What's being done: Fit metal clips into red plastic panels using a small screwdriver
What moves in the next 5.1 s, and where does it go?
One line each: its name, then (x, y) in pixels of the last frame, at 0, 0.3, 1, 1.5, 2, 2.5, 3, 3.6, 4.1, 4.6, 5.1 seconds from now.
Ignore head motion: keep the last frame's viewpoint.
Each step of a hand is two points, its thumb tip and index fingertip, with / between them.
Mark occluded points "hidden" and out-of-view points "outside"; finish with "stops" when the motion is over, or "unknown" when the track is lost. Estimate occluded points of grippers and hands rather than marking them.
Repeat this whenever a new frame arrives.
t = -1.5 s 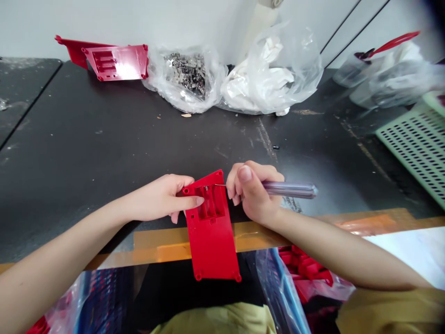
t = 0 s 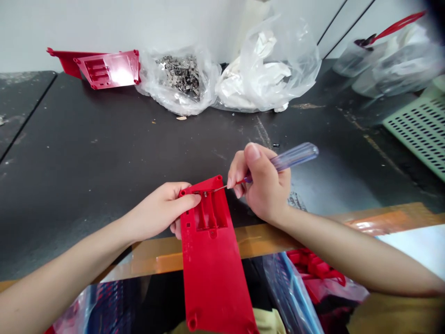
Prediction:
red plastic panel: (213, 258) (213, 257) (212, 258) (212, 259) (211, 259) (211, 259) (210, 258) (210, 254) (209, 261) (208, 266) (208, 267)
small screwdriver with translucent purple handle: (264, 170) (268, 185) (261, 179) (257, 174) (254, 174) (256, 178) (258, 176) (255, 168) (255, 171) (253, 176) (249, 178)
right hand: (243, 147)/(239, 184) (244, 172)/(245, 194) (230, 164)/(247, 186) (230, 159)/(242, 181) (221, 157)/(241, 182) (223, 163)/(243, 184) (227, 163)/(240, 185) (229, 153)/(242, 179) (223, 150)/(236, 182) (218, 160)/(232, 184) (214, 166)/(230, 186)

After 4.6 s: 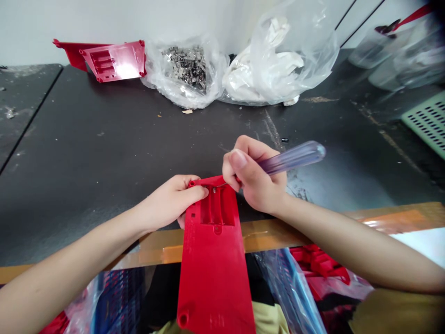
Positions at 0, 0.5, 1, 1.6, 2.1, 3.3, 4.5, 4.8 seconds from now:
small screwdriver with translucent purple handle: (266, 168) (261, 169) (253, 166) (249, 170) (261, 162) (272, 168) (265, 160) (265, 168)
right hand: (229, 151)/(242, 177) (225, 157)/(240, 179) (214, 154)/(237, 173) (211, 158)/(238, 177) (225, 142)/(249, 172) (236, 150)/(253, 185) (227, 143)/(244, 180) (222, 153)/(243, 188)

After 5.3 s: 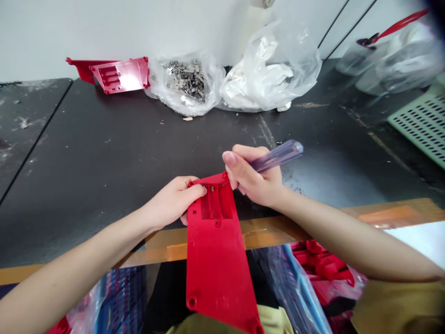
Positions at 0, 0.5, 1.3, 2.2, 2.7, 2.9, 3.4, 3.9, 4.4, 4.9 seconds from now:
red plastic panel: (218, 250) (215, 252) (215, 253) (214, 251) (247, 333) hidden (182, 207) (194, 199) (182, 201) (184, 193)
small screwdriver with translucent purple handle: (256, 166) (254, 168) (253, 168) (275, 115) (240, 151) (238, 151) (238, 151) (245, 140) (242, 203) (221, 205)
left hand: (205, 190)/(207, 199) (204, 190)/(204, 200) (204, 193)/(206, 201) (212, 195)/(209, 202) (259, 267)/(208, 265) unknown
right hand: (221, 157)/(245, 184) (219, 157)/(246, 183) (217, 158)/(244, 186) (251, 106)/(253, 134) (233, 134)/(242, 136) (230, 139)/(238, 138) (231, 138)/(237, 137) (243, 127)/(240, 128) (270, 145)/(240, 188) (222, 196)/(232, 186)

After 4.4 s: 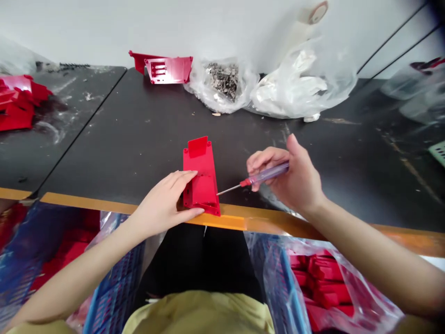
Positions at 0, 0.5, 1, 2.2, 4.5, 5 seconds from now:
small screwdriver with translucent purple handle: (254, 179) (235, 182) (229, 183) (229, 190) (232, 194) (229, 195)
left hand: (203, 210)/(199, 173) (206, 205)/(202, 171) (206, 204)/(204, 171) (204, 203)/(202, 171) (204, 197)/(204, 171) (198, 204)/(202, 170)
right hand: (289, 132)/(255, 168) (237, 174)/(247, 169) (229, 188)/(223, 181) (225, 194)/(221, 194) (224, 197)/(228, 202) (222, 197)/(226, 204)

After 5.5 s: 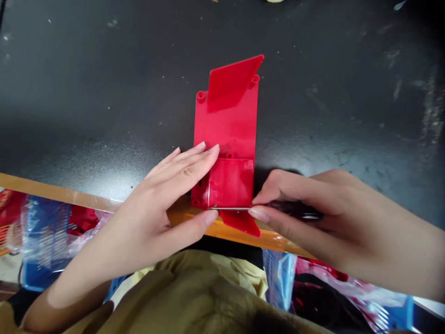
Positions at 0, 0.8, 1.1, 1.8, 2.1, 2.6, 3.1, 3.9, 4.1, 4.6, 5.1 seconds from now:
left hand: (214, 213)/(231, 151) (216, 201)/(225, 154) (206, 199)/(219, 150) (210, 203)/(222, 152) (213, 203)/(225, 152) (208, 207)/(231, 150) (202, 209)/(235, 149) (208, 211)/(227, 151) (208, 208)/(226, 151) (215, 202)/(230, 152) (195, 194)/(219, 133)
right hand: (254, 215)/(249, 216) (247, 206)/(261, 221) (247, 208)/(262, 223) (241, 210)/(264, 226) (243, 210)/(264, 225) (247, 205)/(265, 223) (253, 208)/(273, 229) (248, 207)/(258, 224) (248, 208)/(264, 224) (248, 209)/(269, 227) (246, 206)/(262, 219)

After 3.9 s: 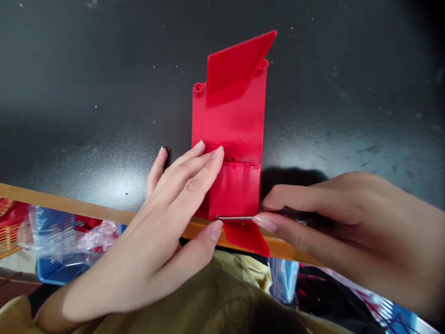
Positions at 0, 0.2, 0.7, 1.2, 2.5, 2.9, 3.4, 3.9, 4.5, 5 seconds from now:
small screwdriver with translucent purple handle: (278, 217) (278, 218) (272, 217) (273, 216) (274, 214) (271, 212) (298, 230) (285, 219) (282, 213) (275, 209)
left hand: (210, 221)/(230, 155) (210, 217)/(229, 154) (217, 211)/(233, 156) (194, 204)/(220, 135) (216, 198)/(219, 175) (218, 214)/(213, 170) (210, 200)/(217, 168) (206, 212)/(212, 168) (215, 212)/(209, 172) (208, 193)/(209, 172)
right hand: (254, 218)/(265, 234) (254, 218)/(272, 233) (254, 220)/(278, 236) (252, 218)/(269, 227) (248, 212)/(267, 233) (240, 215)/(282, 241) (292, 241)/(284, 233) (260, 227)/(265, 227) (258, 217)/(274, 229) (254, 210)/(267, 217)

